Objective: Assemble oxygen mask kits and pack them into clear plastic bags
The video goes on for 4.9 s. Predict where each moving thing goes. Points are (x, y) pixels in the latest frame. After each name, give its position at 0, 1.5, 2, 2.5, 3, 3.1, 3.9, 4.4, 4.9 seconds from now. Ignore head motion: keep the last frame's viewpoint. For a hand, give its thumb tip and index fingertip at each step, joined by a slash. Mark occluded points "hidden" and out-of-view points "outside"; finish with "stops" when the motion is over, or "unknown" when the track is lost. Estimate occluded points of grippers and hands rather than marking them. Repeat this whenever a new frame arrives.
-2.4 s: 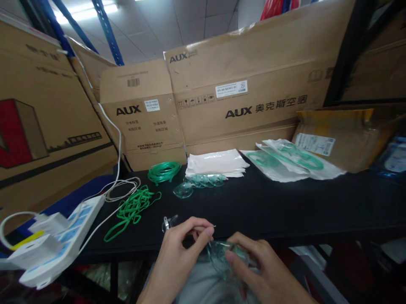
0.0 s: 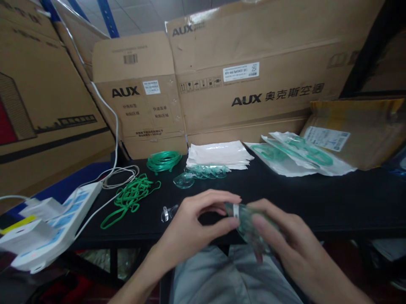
clear green oxygen mask: (249, 225) (226, 203) (226, 205) (219, 194) (231, 212) (233, 214) (237, 216) stops
metal nose clip: (236, 211) (214, 200) (212, 202) (203, 189) (220, 204) (223, 207) (226, 207) (231, 210) (233, 212)
left hand: (237, 222)/(241, 202) (217, 206)/(218, 194) (211, 202)/(214, 196) (204, 188)/(208, 197) (215, 205)/(215, 204) (218, 208)/(218, 209) (224, 211)/(226, 218) (230, 211)/(231, 221) (233, 211)/(231, 223)
right hand: (248, 214)/(244, 231) (219, 193)/(220, 206) (220, 204)/(217, 210) (219, 204)/(208, 194) (226, 200)/(217, 200) (229, 207)/(222, 206) (236, 211)/(231, 209) (231, 214)/(231, 209) (232, 217)/(236, 219)

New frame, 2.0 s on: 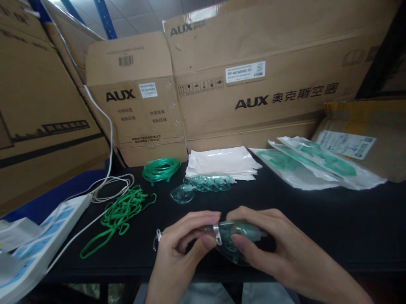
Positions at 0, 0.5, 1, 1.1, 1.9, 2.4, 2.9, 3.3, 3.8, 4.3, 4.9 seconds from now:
clear green oxygen mask: (236, 238) (226, 223) (243, 249) (246, 252) (253, 259) (254, 250) (257, 255) (256, 257) (250, 244) (251, 251) (251, 254)
metal nose clip: (217, 235) (205, 214) (228, 236) (232, 240) (236, 242) (242, 244) (246, 249) (247, 247) (238, 234) (240, 244) (253, 252)
left hand: (217, 235)/(220, 225) (206, 215)/(211, 223) (221, 236)/(221, 230) (226, 241)/(225, 237) (234, 249)/(236, 254) (242, 247)/(242, 257) (246, 249)/(243, 261) (244, 250)/(244, 268) (243, 239)/(243, 248) (241, 252)/(247, 255) (217, 243)/(219, 243)
right hand: (228, 237)/(225, 244) (226, 237)/(212, 223) (238, 240)/(223, 229) (242, 248)/(230, 238) (255, 259)/(242, 244) (245, 257)/(242, 241) (247, 263)/(251, 261) (255, 252)/(251, 256) (241, 255)/(233, 219) (241, 259)/(237, 232) (243, 274)/(235, 237)

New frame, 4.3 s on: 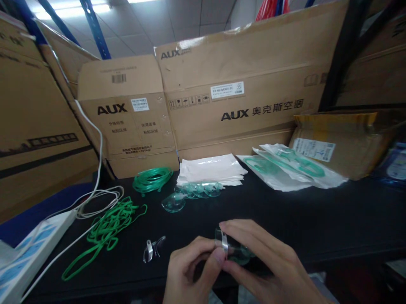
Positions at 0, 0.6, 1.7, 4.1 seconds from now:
clear green oxygen mask: (233, 248) (232, 250) (244, 260) (241, 253)
metal nose clip: (225, 243) (234, 248) hidden hidden
left hand: (225, 250)/(231, 254) (204, 246)/(205, 245) (244, 231)/(243, 235) (166, 146)/(164, 151)
right hand: (226, 258)/(221, 232) (226, 269)/(219, 236) (249, 271)/(246, 235) (239, 251)/(232, 232)

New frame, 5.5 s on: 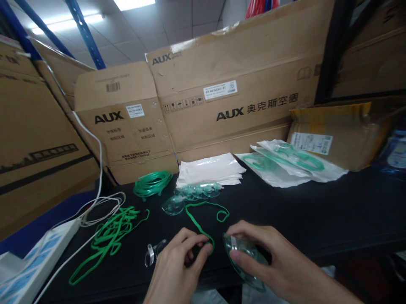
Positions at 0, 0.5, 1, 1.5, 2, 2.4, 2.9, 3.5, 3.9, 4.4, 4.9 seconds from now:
clear green oxygen mask: (244, 258) (242, 259) (240, 247) (243, 242) (241, 252) (243, 245) (242, 242) (242, 242) (242, 240) stops
metal nose clip: (233, 243) (232, 245) (233, 230) (234, 219) (232, 228) (233, 222) (235, 220) stops
left hand: (207, 244)/(212, 244) (201, 241)/(208, 235) (211, 245)/(217, 239) (220, 243)/(223, 242) (215, 240)/(219, 243) (219, 242)/(222, 229) (225, 247)/(231, 249) (225, 252)/(233, 253) (224, 251)/(232, 252) (224, 251)/(233, 253) (226, 249)/(231, 249)
right hand: (230, 253)/(225, 242) (228, 257)/(222, 240) (226, 240)/(219, 231) (236, 222)/(224, 223) (231, 234)/(228, 237) (231, 229)/(230, 230) (231, 227)/(231, 228) (228, 230)/(230, 224) (226, 230)/(231, 224) (228, 231)/(231, 224) (228, 233)/(231, 226)

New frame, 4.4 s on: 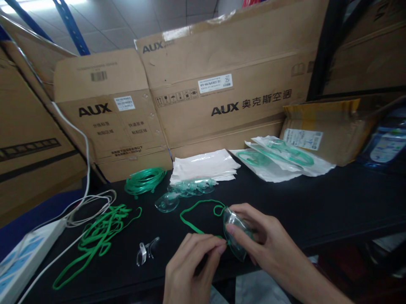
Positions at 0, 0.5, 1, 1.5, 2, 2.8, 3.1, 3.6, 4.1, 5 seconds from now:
clear green oxygen mask: (236, 234) (235, 234) (233, 233) (226, 230) (226, 233) (221, 239) (220, 240) (222, 223) (267, 212) (257, 223)
metal nose clip: (232, 217) (231, 217) (229, 216) (222, 217) (223, 220) hidden hidden hidden (266, 205) hidden
green elastic strap: (193, 210) (193, 211) (193, 212) (190, 212) (189, 214) (205, 219) (205, 219) (195, 214) (224, 247) (211, 289)
left hand: (219, 248)/(227, 249) (220, 246)/(225, 245) (231, 253)/(230, 239) (223, 247)/(222, 230) (223, 247)/(225, 232) (216, 245)/(218, 237) (215, 246)/(219, 238) (217, 242)/(212, 231) (214, 252)/(212, 247) (186, 236)/(190, 226)
right hand: (223, 228)/(225, 221) (223, 230)/(225, 222) (223, 226)/(222, 222) (228, 238)/(222, 241) (233, 227)/(227, 243) (265, 202)/(260, 213) (270, 197)/(270, 207) (225, 230)/(219, 217) (248, 207)/(248, 210) (236, 226)/(236, 222)

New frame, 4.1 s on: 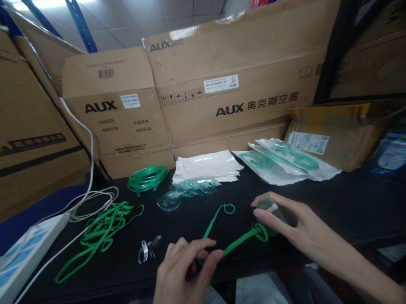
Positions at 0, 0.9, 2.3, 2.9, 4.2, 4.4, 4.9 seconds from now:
clear green oxygen mask: (271, 215) (261, 225) (232, 235) (232, 242) (236, 222) (251, 204) (253, 215)
green elastic strap: (227, 248) (213, 290) (216, 263) (214, 269) (222, 240) (217, 223) (210, 224)
left hand: (216, 253)/(215, 248) (187, 235)/(192, 226) (217, 224)/(207, 219) (216, 226)/(212, 221) (215, 232)/(220, 235) (190, 229)/(190, 230) (176, 239)/(182, 220)
right hand: (252, 209)/(252, 212) (240, 228)/(239, 224) (225, 254)/(215, 225) (224, 264)/(213, 233) (238, 218)/(238, 227) (257, 199)/(258, 205) (251, 204)/(252, 211)

